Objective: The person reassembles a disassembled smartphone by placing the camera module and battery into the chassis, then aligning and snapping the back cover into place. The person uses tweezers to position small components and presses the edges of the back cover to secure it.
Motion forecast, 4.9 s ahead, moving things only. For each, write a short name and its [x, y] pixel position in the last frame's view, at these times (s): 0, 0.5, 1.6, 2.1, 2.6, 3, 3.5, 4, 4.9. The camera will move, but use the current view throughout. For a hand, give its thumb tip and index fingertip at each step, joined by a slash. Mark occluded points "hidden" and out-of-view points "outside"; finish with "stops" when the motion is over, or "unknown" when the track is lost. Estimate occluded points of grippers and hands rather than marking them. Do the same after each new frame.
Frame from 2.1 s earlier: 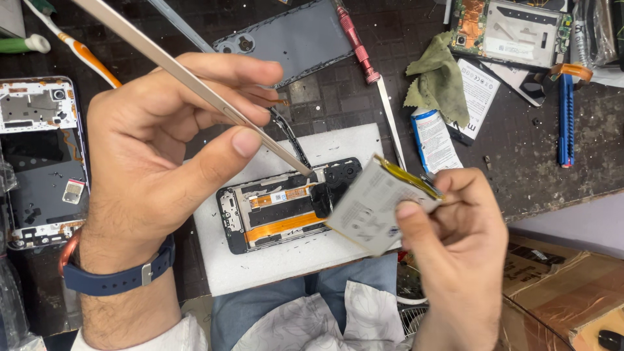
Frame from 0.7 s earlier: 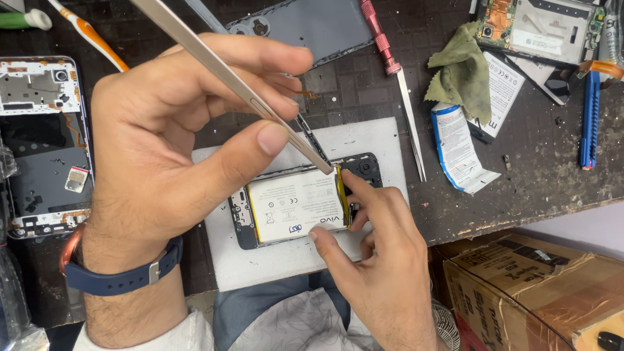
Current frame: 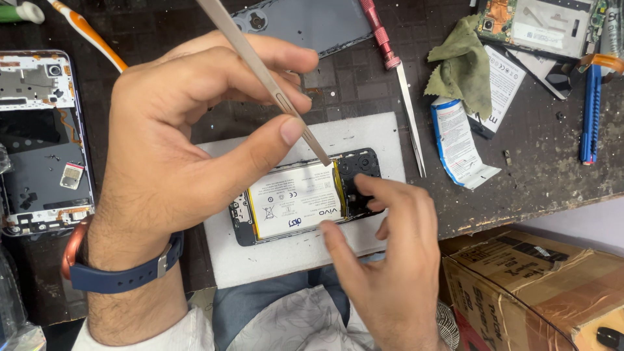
gold-edged phone midframe: [263, 78] [269, 59] [321, 106] [325, 105] [328, 102] [327, 103] [329, 105] stops
left hand: [300, 124]/[291, 106] [291, 107]/[285, 95] [314, 122]/[311, 109] [313, 137]/[312, 114] [323, 143]/[312, 111] [324, 143]/[312, 107] [336, 191]/[328, 123] [337, 192]/[326, 127] [338, 196]/[329, 130]
right hand: [332, 227]/[365, 180] [392, 210]/[411, 166] [391, 187]/[388, 176] [383, 191]/[386, 176] [387, 181]/[385, 175] [391, 170]/[364, 153] [385, 158]/[368, 151] [384, 157]/[370, 154] [378, 231]/[373, 158]

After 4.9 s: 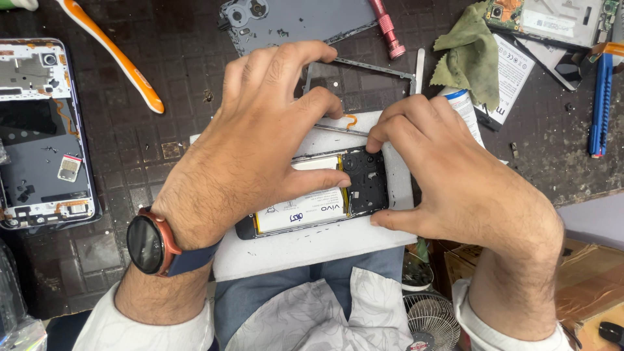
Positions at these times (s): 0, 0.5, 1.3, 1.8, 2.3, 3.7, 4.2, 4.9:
black camera module cover: [366, 181] [367, 181] [373, 184] [386, 184] [370, 188] [363, 179] [363, 170] [361, 180]
left hand: [341, 186]/[332, 118] [340, 189]/[330, 117] [338, 188]/[331, 120] [339, 188]/[327, 123] [335, 181]/[328, 121] [341, 186]/[341, 147] [348, 192]/[344, 159] [309, 140]/[306, 116]
right hand: [381, 222]/[377, 147] [379, 221]/[383, 145] [397, 166]/[394, 145] [414, 162]/[406, 154] [393, 168]/[388, 152] [358, 220]/[360, 155] [334, 247]/[361, 178] [329, 246]/[360, 180]

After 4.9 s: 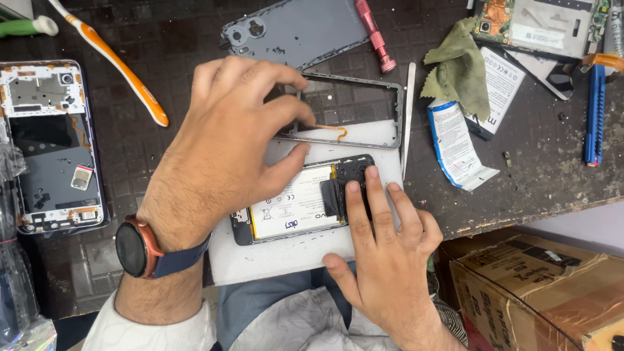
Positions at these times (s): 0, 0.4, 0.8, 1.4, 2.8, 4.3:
gold-edged phone midframe: [327, 107] [329, 100] [419, 118] [419, 190] [341, 250] [356, 194]
left hand: [303, 150]/[300, 128] [303, 132]/[300, 123] [317, 128]/[313, 115] [349, 170]/[377, 168] [349, 295]/[301, 219] [331, 252]/[334, 154]
right hand: [326, 251]/[354, 188] [325, 252]/[352, 188] [412, 283]/[450, 213] [526, 288]/[439, 246] [324, 295]/[294, 313] [362, 279]/[362, 268]

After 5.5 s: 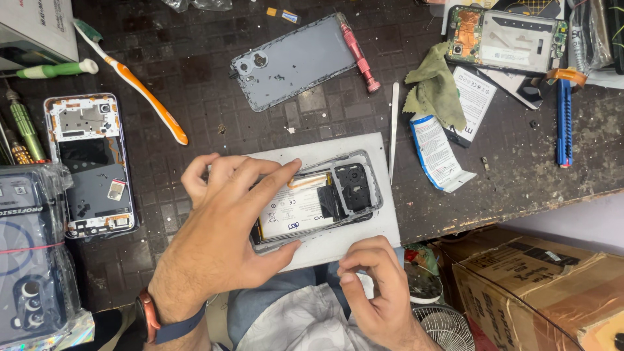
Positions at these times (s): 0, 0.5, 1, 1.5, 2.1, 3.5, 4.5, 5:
gold-edged phone midframe: [312, 198] [310, 198] [305, 200] [304, 201] [305, 199] [299, 204] [309, 199] [312, 201]
left hand: [295, 253]/[296, 167] [292, 248]/[294, 165] [285, 252]/[293, 167] [287, 253]/[291, 166] [314, 251]/[319, 184] [279, 240]/[257, 183] [306, 225]/[300, 162] [320, 231]/[299, 161]
right hand: [347, 273]/[344, 262] [347, 271]/[345, 260] [366, 267]/[365, 260] [351, 237]/[349, 205] [337, 223]/[358, 176] [333, 226]/[351, 164] [344, 226]/[344, 165] [336, 226]/[334, 166]

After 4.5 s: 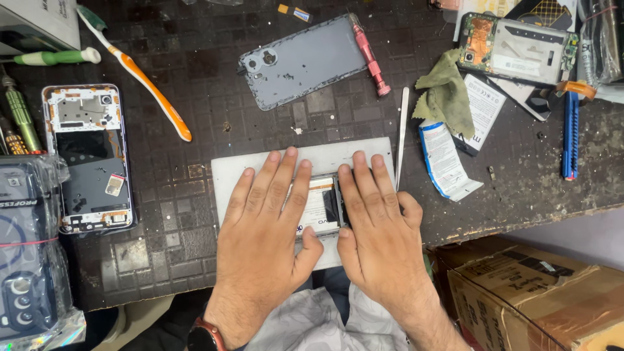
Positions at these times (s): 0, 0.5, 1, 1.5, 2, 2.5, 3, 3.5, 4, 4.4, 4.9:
white Vivo battery: [312, 205] [312, 205] [312, 205] [287, 207] [281, 194] [273, 190] [277, 225] [280, 273] [307, 296] [369, 295] [358, 315]
gold-edged phone midframe: [312, 203] [315, 204] [307, 202] [302, 204] [299, 196] [296, 193] [301, 216] [303, 253] [322, 263] [376, 259] [347, 267]
open black phone chassis: [312, 204] [312, 204] [312, 204] [301, 205] [298, 196] [295, 193] [300, 216] [301, 255] [320, 266] [376, 263] [348, 272]
black camera module cover: [343, 200] [343, 200] [343, 200] [342, 195] [343, 175] [339, 171] [349, 196] [342, 226] [325, 235] [348, 231] [307, 239]
left hand: [308, 229]/[304, 164] [322, 236]/[303, 164] [317, 240]/[299, 166] [317, 248]/[306, 188] [294, 239]/[303, 211] [291, 235]/[300, 206] [265, 272]/[273, 242] [259, 295]/[243, 275] [324, 317]/[331, 304] [353, 311]/[342, 259] [363, 317]/[356, 305]
right hand: [346, 230]/[349, 169] [338, 231]/[339, 170] [337, 237]/[339, 169] [341, 236]/[336, 191] [338, 212]/[326, 199] [335, 203]/[327, 194] [350, 216]/[345, 213] [359, 234]/[361, 228] [345, 267]/[360, 234] [410, 261]/[433, 256] [378, 318]/[427, 291]

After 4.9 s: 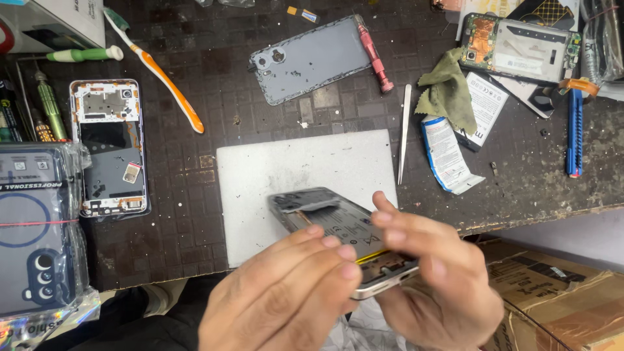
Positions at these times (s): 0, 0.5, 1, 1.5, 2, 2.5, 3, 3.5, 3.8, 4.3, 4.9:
white Vivo battery: [341, 230] [331, 203] [328, 195] [328, 202] [324, 207] [304, 165] [303, 160] [296, 154] [294, 155] [294, 156] [296, 166]
gold-edged phone midframe: [343, 238] [321, 210] [315, 203] [313, 208] [309, 212] [291, 166] [289, 165] [283, 161] [282, 162] [283, 162] [288, 166]
open black phone chassis: [343, 238] [321, 210] [314, 200] [312, 208] [309, 212] [291, 168] [288, 166] [283, 160] [281, 161] [282, 162] [287, 169]
black camera module cover: [304, 201] [294, 197] [286, 194] [273, 199] [257, 226] [241, 195] [242, 193] [242, 186] [239, 187] [241, 190] [242, 201]
metal tweezers: [404, 134] [404, 134] [404, 134] [404, 134] [404, 134] [404, 134] [396, 124] [432, 161] [377, 156] [370, 177] [347, 169]
left hand: [358, 286]/[350, 269] [289, 220]/[288, 193] [313, 211]/[306, 198] [314, 242]/[305, 223] [268, 208]/[262, 177] [262, 191]/[250, 178] [261, 186]/[251, 175] [254, 166]/[245, 157] [255, 172]/[239, 157] [259, 178]/[243, 168] [264, 189]/[250, 187]
right hand: [372, 287]/[417, 258] [375, 216]/[384, 202] [355, 207]/[356, 198] [351, 226]/[358, 218] [342, 231]/[353, 239] [407, 153]/[416, 137] [395, 152]/[405, 137] [394, 173]/[393, 162] [345, 170]/[345, 161] [329, 184]/[336, 175] [311, 177]/[316, 173]

